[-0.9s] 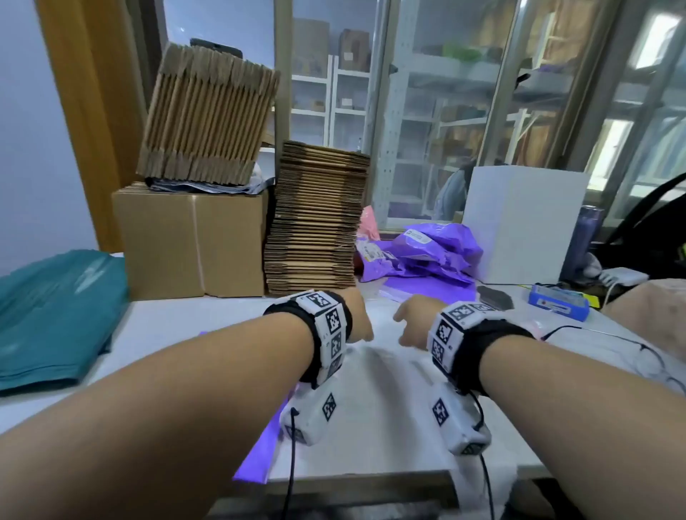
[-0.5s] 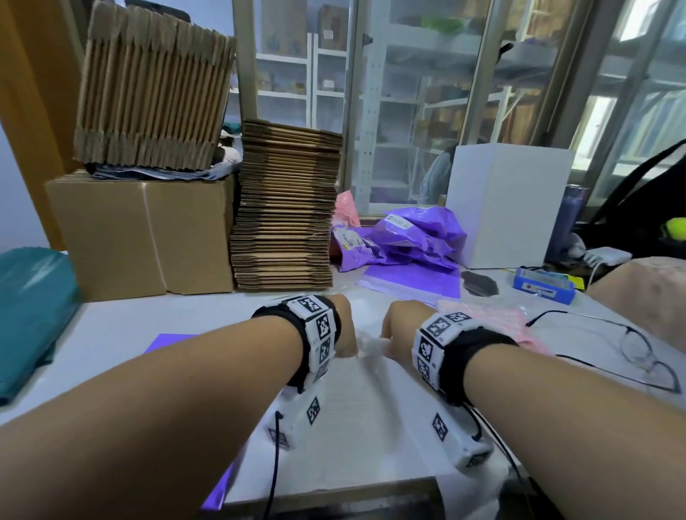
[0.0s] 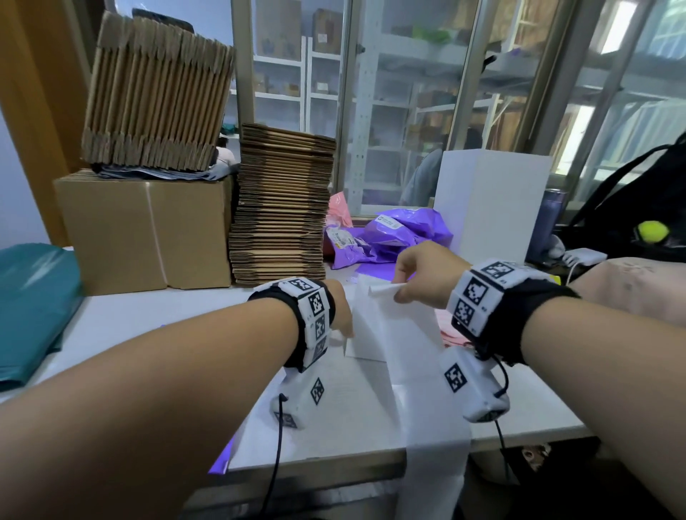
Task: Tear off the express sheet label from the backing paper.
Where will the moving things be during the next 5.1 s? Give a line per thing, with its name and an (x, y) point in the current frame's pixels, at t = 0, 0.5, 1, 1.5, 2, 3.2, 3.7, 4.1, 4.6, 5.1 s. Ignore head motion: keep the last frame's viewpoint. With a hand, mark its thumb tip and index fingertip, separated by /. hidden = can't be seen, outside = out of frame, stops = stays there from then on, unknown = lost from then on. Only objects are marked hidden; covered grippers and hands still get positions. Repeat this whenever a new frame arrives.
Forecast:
white printed express label: hidden hidden (365, 390) (377, 385) (377, 378) (374, 361) (377, 366) (376, 375) (369, 323) (396, 209)
long white backing paper strip: (421, 386) (394, 412) (364, 454) (386, 437) (389, 437) (397, 438) (398, 445) (388, 451) (385, 442) (393, 422)
left hand: (350, 333)/(336, 305) (342, 350)/(346, 338) (351, 376)/(348, 344) (360, 374)/(347, 337) (351, 358)/(343, 338) (339, 332)/(336, 325) (347, 336)/(342, 330) (342, 334)/(341, 328) (330, 331)/(327, 326) (334, 341)/(331, 336)
right hand: (402, 299)/(404, 289) (407, 318)/(409, 322) (375, 386)/(367, 350) (359, 369)/(355, 343) (365, 353)/(361, 346) (357, 330)/(352, 323) (359, 334)/(355, 321) (350, 332)/(353, 322) (381, 266)/(378, 272) (430, 133)/(421, 142)

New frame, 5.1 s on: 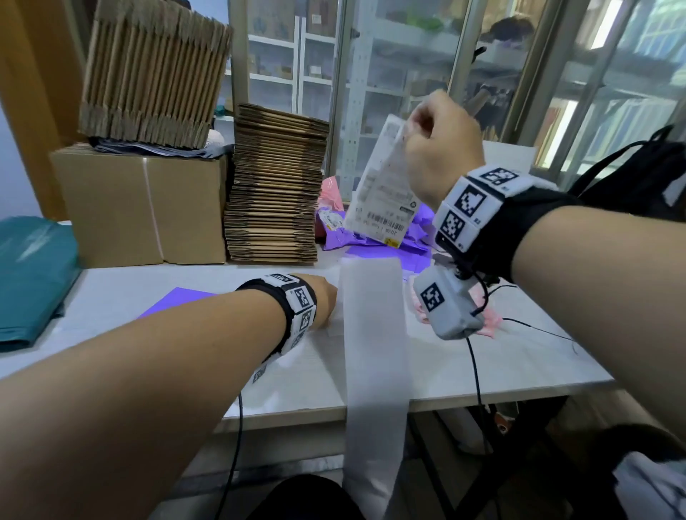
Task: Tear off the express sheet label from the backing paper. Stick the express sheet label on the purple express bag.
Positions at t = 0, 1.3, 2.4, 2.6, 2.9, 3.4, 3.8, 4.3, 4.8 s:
white printed express label: (385, 188) (176, 276) (178, 328) (177, 334) (180, 339) (185, 340) (164, 352) (161, 350) (174, 351)
long white backing paper strip: (376, 375) (300, 461) stops
left hand: (324, 312)/(322, 309) (144, 254)/(136, 253) (176, 303)/(181, 297) (178, 311)/(188, 310) (183, 321)/(194, 308) (179, 325)/(193, 307) (170, 333)/(189, 318) (153, 356)/(191, 314) (157, 360)/(184, 317)
right hand: (417, 118)/(409, 126) (191, 310)/(192, 306) (186, 346)/(182, 351) (185, 349)/(183, 353) (218, 314)/(209, 320) (229, 318)/(221, 332) (192, 342)/(171, 359) (176, 362)/(149, 384) (192, 328)/(165, 340)

